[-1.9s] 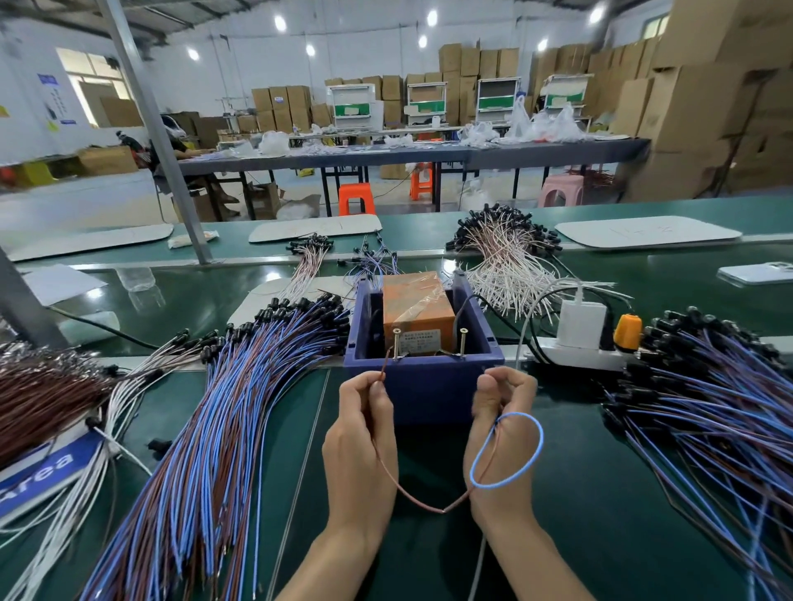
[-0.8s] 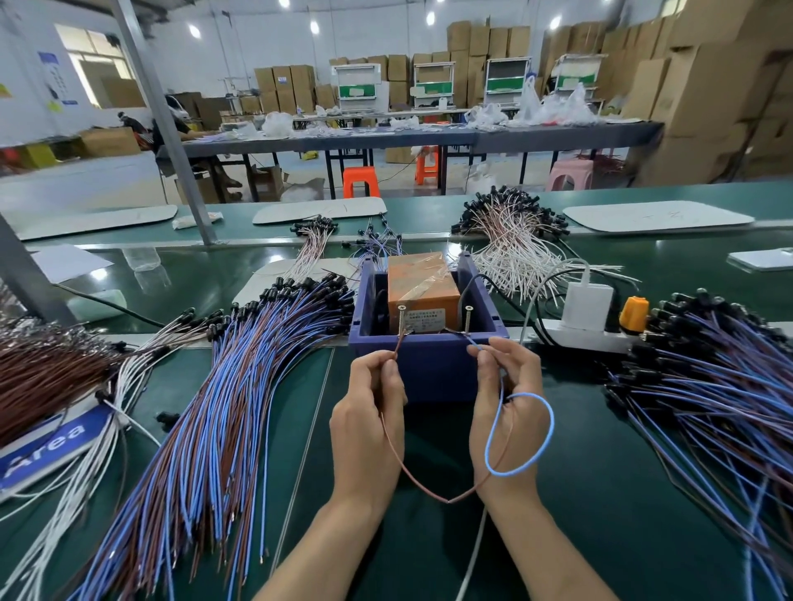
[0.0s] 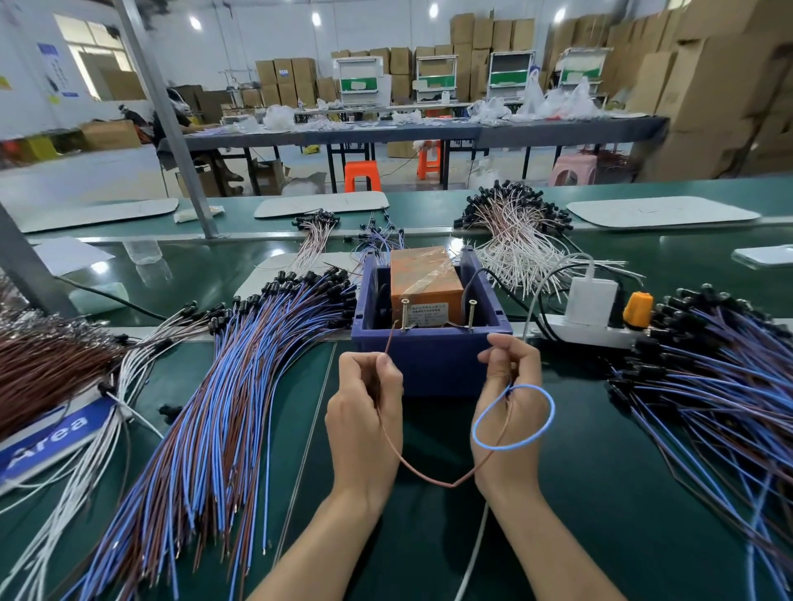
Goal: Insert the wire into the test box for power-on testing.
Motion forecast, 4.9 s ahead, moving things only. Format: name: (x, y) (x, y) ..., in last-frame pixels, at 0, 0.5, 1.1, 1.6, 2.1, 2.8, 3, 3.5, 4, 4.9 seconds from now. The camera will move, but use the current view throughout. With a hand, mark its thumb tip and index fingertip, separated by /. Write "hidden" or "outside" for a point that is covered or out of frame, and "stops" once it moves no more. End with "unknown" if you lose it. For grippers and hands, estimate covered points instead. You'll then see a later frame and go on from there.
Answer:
blue and brown wire with black socket: (491, 447) (496, 454) (505, 440) (504, 441) (504, 445) (504, 445) (508, 453) (454, 497) (424, 478) (741, 68)
left hand: (386, 358)/(387, 371) (387, 358)/(390, 371) (387, 357)/(391, 373) (389, 357)/(393, 372) (391, 358)/(395, 373) (393, 357)/(395, 371) (383, 358)/(388, 370) (368, 363)/(377, 371) (320, 394)/(327, 372) (790, 76)/(777, 122)
right hand: (500, 352)/(489, 341) (486, 347)/(490, 345) (489, 348)/(491, 350) (485, 348)/(489, 350) (484, 348)/(486, 351) (484, 347)/(489, 349) (488, 351)/(491, 352) (461, 384)/(452, 371) (507, 408)/(489, 382) (744, 230)/(704, 151)

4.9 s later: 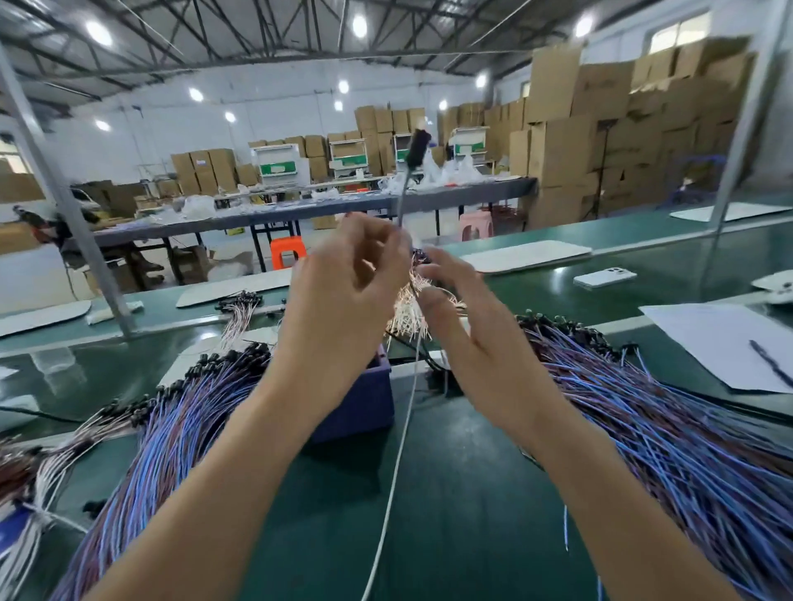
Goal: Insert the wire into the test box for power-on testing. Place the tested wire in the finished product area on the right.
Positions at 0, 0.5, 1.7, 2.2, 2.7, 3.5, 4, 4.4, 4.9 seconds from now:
blue and brown wire with black socket: (400, 223) (488, 279) hidden hidden hidden hidden hidden hidden hidden
blue and brown wire with black socket: hidden hidden hidden hidden (153, 418) (357, 483) (362, 450) (346, 433) (432, 502)
left hand: (407, 231)/(413, 247) (452, 254)/(463, 265) (232, 424)/(225, 450) (204, 390)/(195, 391) (158, 349)/(158, 358) (382, 456)/(377, 477) (337, 431)/(331, 436) (246, 421)/(251, 440) (366, 441)/(373, 430)
right hand: (426, 291)/(420, 251) (566, 315)/(559, 315) (359, 431)/(348, 419) (370, 422)/(359, 408) (371, 416)/(361, 399) (407, 389)/(418, 371) (448, 376)/(412, 391) (442, 382)/(420, 389) (363, 427)/(350, 412)

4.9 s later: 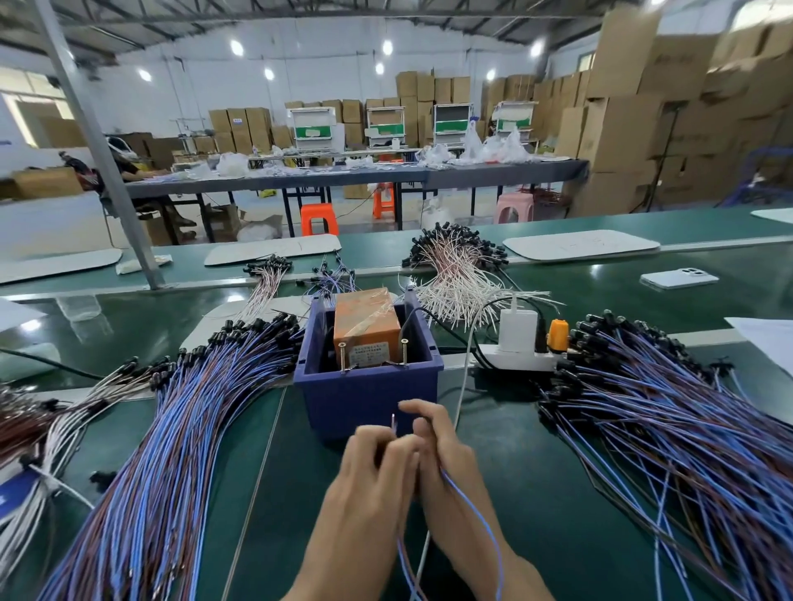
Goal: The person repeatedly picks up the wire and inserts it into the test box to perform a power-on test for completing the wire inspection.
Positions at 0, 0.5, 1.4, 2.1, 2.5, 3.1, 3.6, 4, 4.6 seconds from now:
blue and brown wire with black socket: (493, 545) (462, 548) (456, 576) (477, 496) (474, 515) (476, 515) (468, 524) (470, 507) (439, 500)
left hand: (414, 457)/(422, 443) (397, 458)/(411, 428) (368, 463)/(390, 416) (333, 421)/(352, 397) (355, 410)/(362, 376) (387, 428)/(396, 405) (382, 428)/(385, 420) (358, 420)/(368, 391) (313, 393)/(318, 399)
right hand: (407, 434)/(392, 414) (388, 463)/(368, 437) (388, 451)/(380, 444) (426, 413)/(421, 403) (452, 383)/(432, 407) (415, 410)/(405, 422) (395, 412)/(391, 422) (406, 393)/(406, 419) (432, 367)/(428, 373)

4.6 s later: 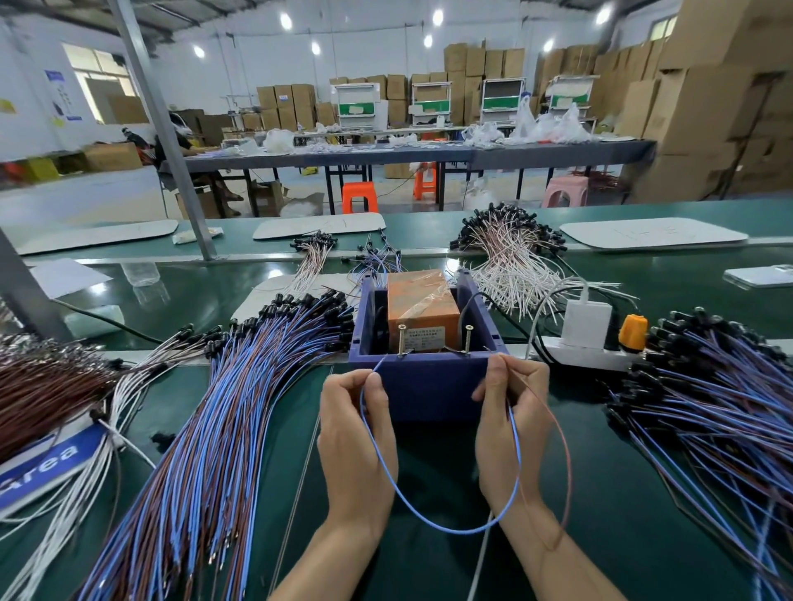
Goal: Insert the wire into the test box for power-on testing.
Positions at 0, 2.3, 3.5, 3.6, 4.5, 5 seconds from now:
blue and brown wire with black socket: (508, 506) (508, 506) (422, 541) (416, 546) (622, 349) (750, 213)
left hand: (373, 377)/(377, 383) (383, 365)/(379, 364) (343, 424)/(341, 409) (325, 445)/(327, 412) (625, 366)/(631, 393) (709, 163)/(725, 179)
right hand: (503, 359)/(496, 365) (479, 362)/(476, 368) (451, 416)/(433, 388) (462, 423)/(440, 384) (610, 294)/(595, 192) outside/(764, 273)

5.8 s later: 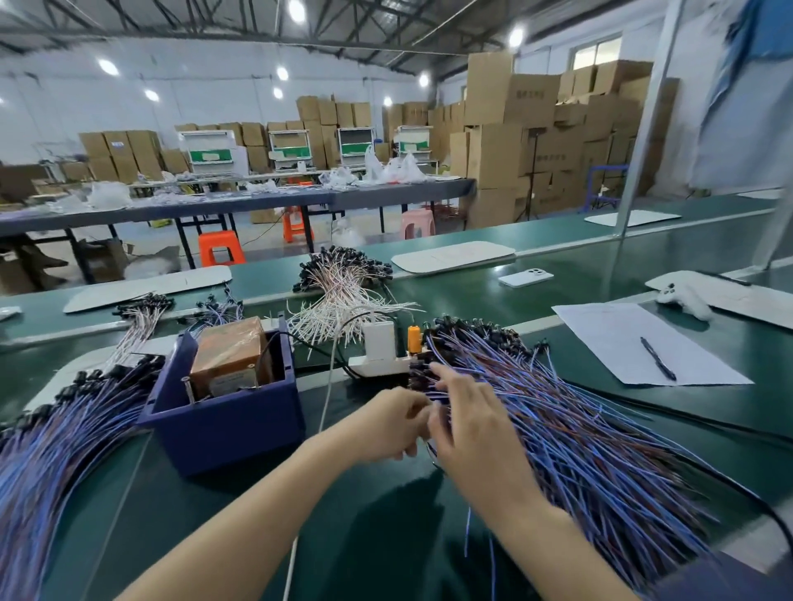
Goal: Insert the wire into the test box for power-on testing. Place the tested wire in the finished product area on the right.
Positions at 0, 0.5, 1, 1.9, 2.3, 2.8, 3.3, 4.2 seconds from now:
blue and brown wire with black socket: hidden hidden hidden outside (154, 533) (280, 493) (248, 480) (262, 549)
left hand: (421, 413)/(423, 432) (182, 468)/(191, 485) outside outside (255, 434)/(255, 427) (282, 473)/(282, 472) (180, 429)/(197, 455) (230, 449)/(238, 440)
right hand: (434, 409)/(434, 368) (219, 462)/(206, 463) (222, 471)/(211, 475) (237, 448)/(214, 447) (260, 433)/(257, 379) (339, 382)/(318, 420) (266, 412)/(246, 423) (247, 454)/(231, 446)

